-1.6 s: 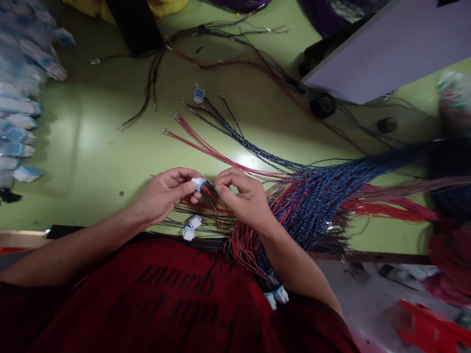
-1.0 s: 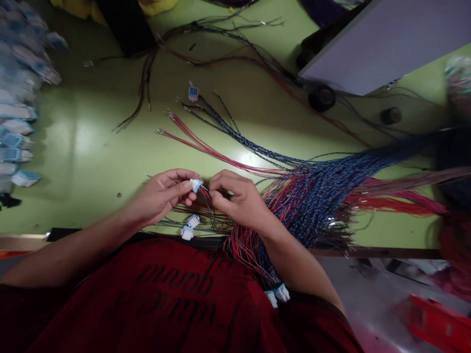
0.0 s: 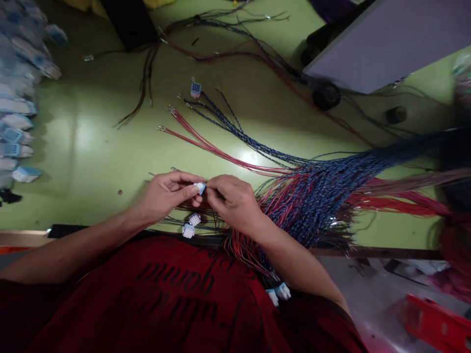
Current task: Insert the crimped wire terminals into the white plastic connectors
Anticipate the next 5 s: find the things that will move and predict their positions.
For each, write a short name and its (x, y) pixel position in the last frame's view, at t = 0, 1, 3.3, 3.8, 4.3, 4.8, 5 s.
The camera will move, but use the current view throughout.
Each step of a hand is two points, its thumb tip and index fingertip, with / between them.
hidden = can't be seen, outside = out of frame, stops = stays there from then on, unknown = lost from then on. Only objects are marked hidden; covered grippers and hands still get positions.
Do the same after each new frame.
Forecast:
white and blue plastic connector: (200, 187) (203, 180) (286, 304) hidden hidden hidden hidden
handful of white and blue connectors: hidden hidden hidden (104, 112) (81, 172) (160, 236) (160, 233)
thin dark crimped wire: hidden hidden hidden (207, 239) (204, 233) (179, 252) (185, 240)
left hand: (201, 188)/(202, 181) (198, 181)/(201, 174) (106, 87)/(102, 73) (118, 118)/(105, 102) (82, 146)/(90, 148) (167, 246)/(178, 216) (167, 243)/(178, 214)
right hand: (209, 186)/(205, 194) (209, 181)/(206, 185) (238, 225)/(238, 224) (214, 241)/(212, 245) (210, 235)/(209, 238) (179, 262)/(176, 265) (190, 240)/(188, 241)

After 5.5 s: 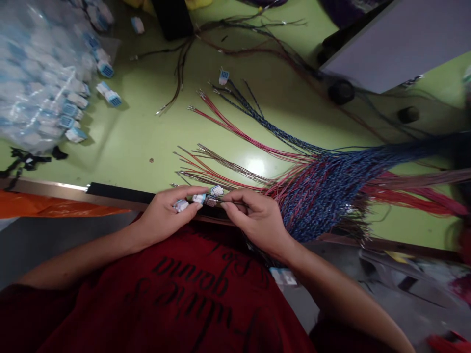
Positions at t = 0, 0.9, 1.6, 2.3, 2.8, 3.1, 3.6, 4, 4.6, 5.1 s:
handful of white and blue connectors: (189, 202) (186, 200) (191, 202) (197, 205) (197, 203) (196, 204) (198, 204) (186, 213) stops
thin dark crimped wire: (219, 201) (217, 201) (217, 201) (215, 205) (214, 203) (212, 205) (215, 205) (212, 220) (212, 226) (211, 227)
left hand: (201, 204)/(207, 190) (197, 188)/(201, 193) (202, 187)/(206, 189) (208, 196)/(212, 194) (210, 196)/(213, 196) (211, 199)/(210, 200) (213, 198)/(212, 199) (197, 208)/(197, 209) (198, 212)/(199, 215) (197, 211)/(198, 201)
right hand: (225, 202)/(220, 206) (223, 204)/(218, 204) (223, 203)/(219, 205) (223, 208)/(218, 209) (219, 205)/(215, 210) (216, 207)/(213, 211) (218, 207)/(214, 212) (235, 202)/(231, 207) (228, 199)/(226, 204) (238, 201)/(235, 205)

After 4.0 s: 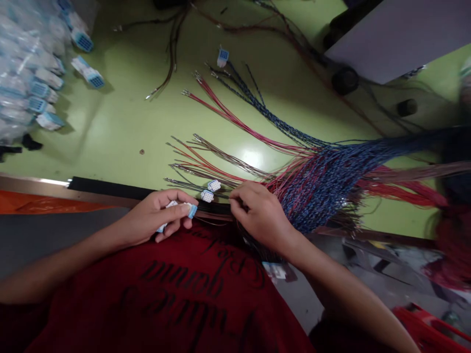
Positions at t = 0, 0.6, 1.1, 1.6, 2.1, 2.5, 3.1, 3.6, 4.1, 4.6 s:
handful of white and blue connectors: (181, 210) (182, 210) (179, 211) (182, 202) (187, 204) (182, 192) (183, 193) (187, 196) stops
thin dark crimped wire: hidden (223, 197) (230, 198) (217, 194) (218, 199) (208, 190) (209, 192) (206, 197) stops
left hand: (193, 204)/(194, 205) (194, 208)/(195, 211) (193, 207)/(195, 195) (194, 200)/(200, 197) (200, 201)/(205, 200) (194, 186)/(199, 183) (194, 188)/(199, 183) (197, 191)/(203, 187) stops
right hand: (234, 196)/(229, 202) (226, 194)/(223, 198) (237, 196)/(233, 200) (220, 192)/(218, 196) (221, 206)/(219, 204) (215, 192)/(206, 191) (214, 193)/(211, 199) (213, 200)/(210, 205) stops

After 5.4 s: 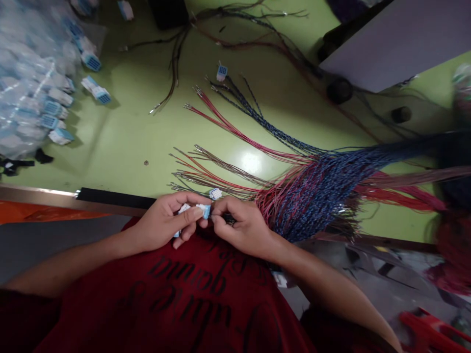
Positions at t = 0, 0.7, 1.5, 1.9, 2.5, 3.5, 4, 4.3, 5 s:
handful of white and blue connectors: (192, 211) (192, 208) (197, 209) (199, 206) (190, 217) (187, 211) (189, 202) (189, 197) (193, 199)
thin dark crimped wire: (212, 213) (212, 209) (215, 208) (218, 206) (220, 228) (212, 222) hidden hidden hidden
thin olive crimped wire: hidden hidden hidden hidden (232, 193) (222, 190) (208, 198) (211, 193) (211, 201)
left hand: (205, 208)/(209, 206) (204, 207)/(207, 203) (210, 205)/(210, 202) (211, 202)/(213, 200) (204, 216)/(206, 210) (195, 206)/(196, 187) (199, 196)/(204, 193) (197, 188)/(202, 185) (202, 192)/(205, 189)
right hand: (217, 215)/(216, 222) (213, 209)/(216, 216) (210, 209)/(218, 214) (211, 205)/(221, 212) (235, 198)/(228, 197) (228, 190)/(225, 195) (212, 198)/(208, 203) (217, 193)/(213, 198) (215, 201)/(213, 212)

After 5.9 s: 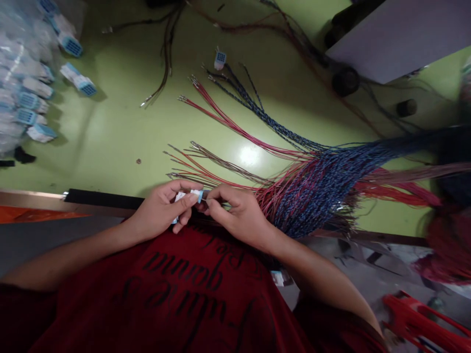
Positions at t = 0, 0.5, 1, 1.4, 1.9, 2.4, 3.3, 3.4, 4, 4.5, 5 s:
handful of white and blue connectors: (188, 198) (192, 200) (190, 200) (193, 198) (191, 190) (194, 192) (195, 191) (196, 192) (197, 184) (200, 181) (199, 178)
thin olive crimped wire: (205, 200) (209, 201) (215, 212) hidden hidden hidden hidden hidden hidden hidden hidden
orange crimped wire: hidden hidden (224, 181) (218, 196) (219, 181) (216, 189) (213, 190) (213, 190) (224, 186) hidden hidden
brown striped crimped wire: hidden hidden hidden hidden hidden hidden hidden hidden (240, 168) (226, 173) (219, 177)
left hand: (203, 194)/(202, 191) (208, 196)/(204, 194) (202, 198)/(205, 196) (206, 198)/(208, 194) (200, 183)/(204, 181) (203, 186)/(207, 182) (210, 187)/(208, 185) (211, 186)/(208, 185) (209, 178)/(211, 178) (212, 175)/(213, 175) (212, 172)/(211, 170)
right hand: (210, 199)/(206, 209) (210, 200)/(210, 206) (231, 180)/(226, 185) (225, 197)/(224, 196) (225, 183)/(222, 187) (223, 189)/(217, 197) (215, 189)/(213, 197) (215, 190)/(214, 197) (249, 168)/(242, 173) (227, 175)/(228, 180) (228, 177)/(225, 182)

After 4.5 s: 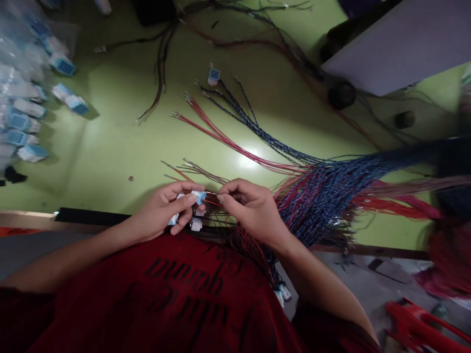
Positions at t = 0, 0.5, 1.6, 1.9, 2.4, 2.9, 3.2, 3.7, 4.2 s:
handful of white and blue connectors: (189, 200) (188, 197) (189, 198) (189, 198) (198, 191) (195, 180) stops
brown striped crimped wire: (214, 193) (209, 195) (207, 196) (206, 196) (216, 192) (223, 180) hidden hidden hidden
red crimped wire: hidden hidden hidden hidden hidden (247, 151) (225, 175) (219, 174) (217, 180)
left hand: (200, 196)/(203, 192) (200, 192)/(201, 188) (199, 195)/(203, 191) (197, 195)/(201, 190) (210, 189)/(214, 184) (205, 175)/(209, 172) stops
right hand: (216, 195)/(216, 201) (217, 196)/(214, 202) (211, 196)/(207, 204) (210, 195)/(206, 202) (219, 191)/(216, 198) (254, 149)/(247, 153) (231, 176)/(226, 180) (227, 174)/(223, 178) (223, 180)/(219, 187)

